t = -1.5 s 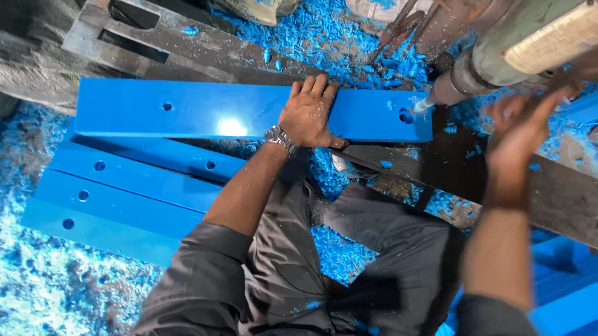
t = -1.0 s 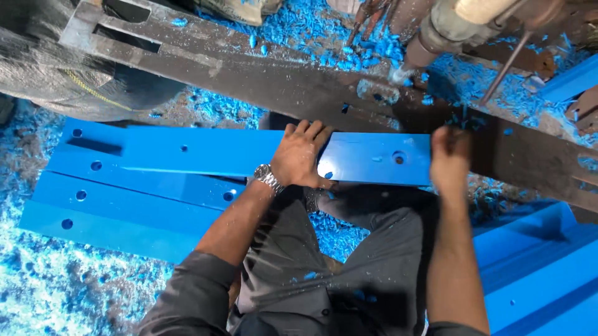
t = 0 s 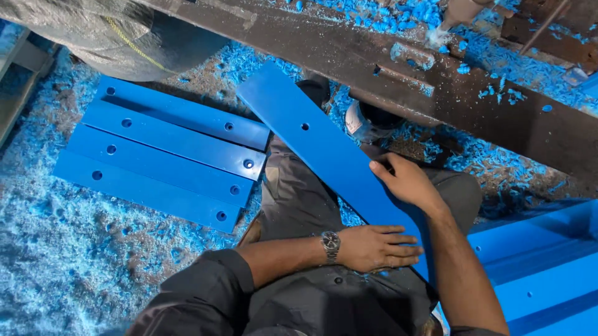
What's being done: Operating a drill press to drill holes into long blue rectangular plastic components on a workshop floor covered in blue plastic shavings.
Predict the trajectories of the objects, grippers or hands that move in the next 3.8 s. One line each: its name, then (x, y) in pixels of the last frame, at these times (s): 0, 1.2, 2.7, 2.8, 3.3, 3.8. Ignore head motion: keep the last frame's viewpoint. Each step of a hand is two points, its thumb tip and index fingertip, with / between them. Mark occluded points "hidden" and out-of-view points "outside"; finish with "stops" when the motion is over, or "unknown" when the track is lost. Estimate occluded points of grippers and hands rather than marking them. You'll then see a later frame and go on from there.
long blue plastic plank: (346, 173) (460, 220) (334, 136) (336, 136) (346, 130) (349, 123)
drill press feed lever: (544, 28) (544, 28) (544, 28) (544, 28) (562, 36) (583, 24)
left hand: (388, 269)/(415, 254) (388, 211)/(366, 166) (356, 165)/(364, 109) (354, 164)/(365, 107) (367, 158)/(372, 103) (367, 148)/(381, 89)
right hand: (374, 165)/(380, 162) (582, 251)/(594, 240) (467, 155)/(469, 158) (505, 132)/(515, 131) (583, 11)/(597, 2) (546, 47)/(539, 64)

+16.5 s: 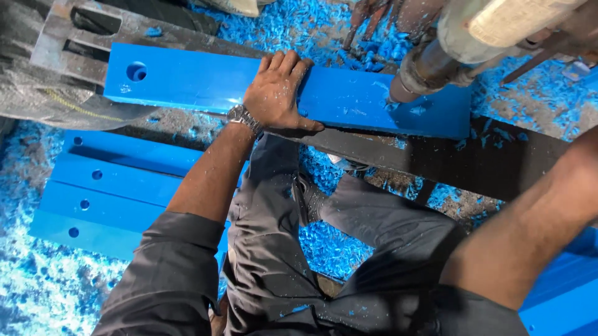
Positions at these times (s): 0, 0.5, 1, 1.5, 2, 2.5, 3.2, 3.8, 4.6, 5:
long blue plastic plank: (290, 91) (290, 98) (288, 104) (274, 142) (295, 260) (299, 255) (342, 224) (240, 265) (123, 220) (115, 214)
drill press feed lever: hidden hidden (536, 45) (535, 77) (505, 103) hidden hidden hidden hidden hidden
left hand: (318, 129)/(304, 60) (316, 138)/(304, 68) (317, 141)/(305, 72) (303, 178)/(297, 110) (325, 284)/(322, 218) (331, 282)/(331, 220) (220, 316)/(218, 308) (187, 227)/(199, 221) (184, 214)/(195, 213) (230, 238)/(211, 223)

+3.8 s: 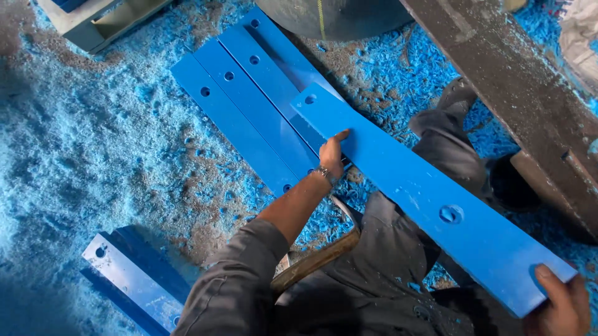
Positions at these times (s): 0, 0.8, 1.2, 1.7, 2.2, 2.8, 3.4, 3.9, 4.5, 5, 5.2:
long blue plastic plank: (411, 182) (316, 85) (306, 77) (316, 79) (313, 80) (301, 65) (305, 64) (354, 80) stops
left hand: (345, 130)/(345, 134) (348, 119)/(341, 127) (369, 163)/(365, 141) (374, 164)/(368, 121) (370, 170)/(366, 125) (358, 159)/(355, 120) (355, 144)/(350, 122) (551, 187)/(553, 174) outside outside outside
right hand: (544, 272)/(550, 261) (391, 135)/(394, 133) (381, 132)/(374, 136) (387, 129)/(377, 134) (399, 144)/(409, 134) (381, 190)/(391, 175) (392, 185)/(397, 181) (459, 228)/(475, 223) outside (480, 335)/outside (477, 330)/outside

